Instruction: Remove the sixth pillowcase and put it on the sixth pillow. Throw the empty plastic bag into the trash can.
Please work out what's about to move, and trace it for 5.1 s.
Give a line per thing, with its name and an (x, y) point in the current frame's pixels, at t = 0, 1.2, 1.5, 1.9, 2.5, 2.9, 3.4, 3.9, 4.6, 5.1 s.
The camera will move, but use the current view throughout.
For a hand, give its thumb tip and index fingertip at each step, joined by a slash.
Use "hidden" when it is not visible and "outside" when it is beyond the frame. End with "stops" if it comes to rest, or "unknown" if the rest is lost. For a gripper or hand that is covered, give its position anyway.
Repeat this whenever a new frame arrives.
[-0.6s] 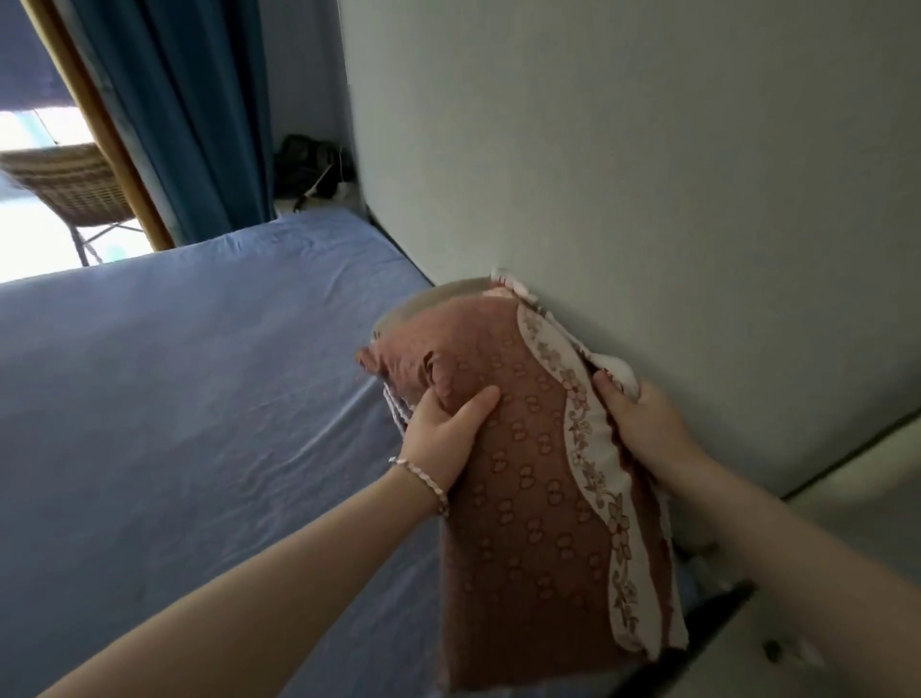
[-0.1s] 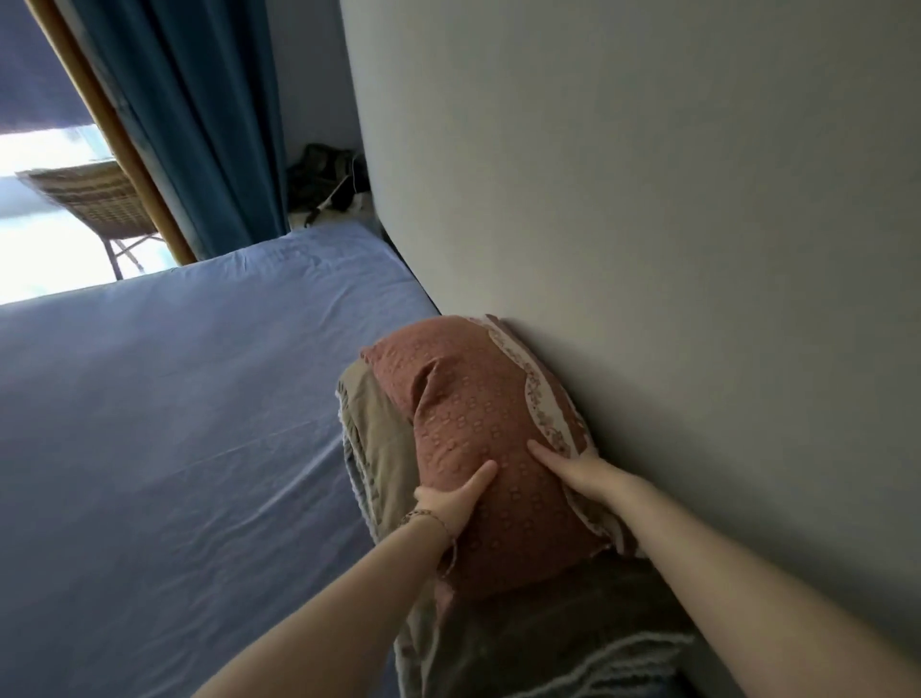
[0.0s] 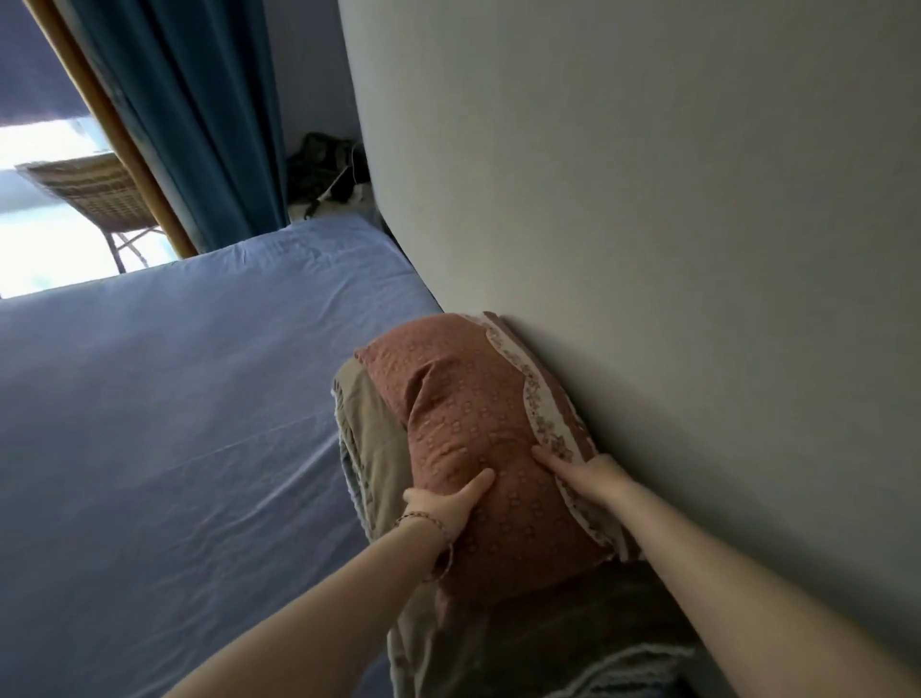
pink pillow with floral trim: (486, 452) (472, 492) (386, 490) hidden hidden hidden hidden hidden hidden hidden
left hand: (492, 463)/(419, 495) (304, 550)/(317, 541) outside unknown
right hand: (521, 445)/(576, 454) (382, 453)/(389, 433) outside outside outside outside unknown

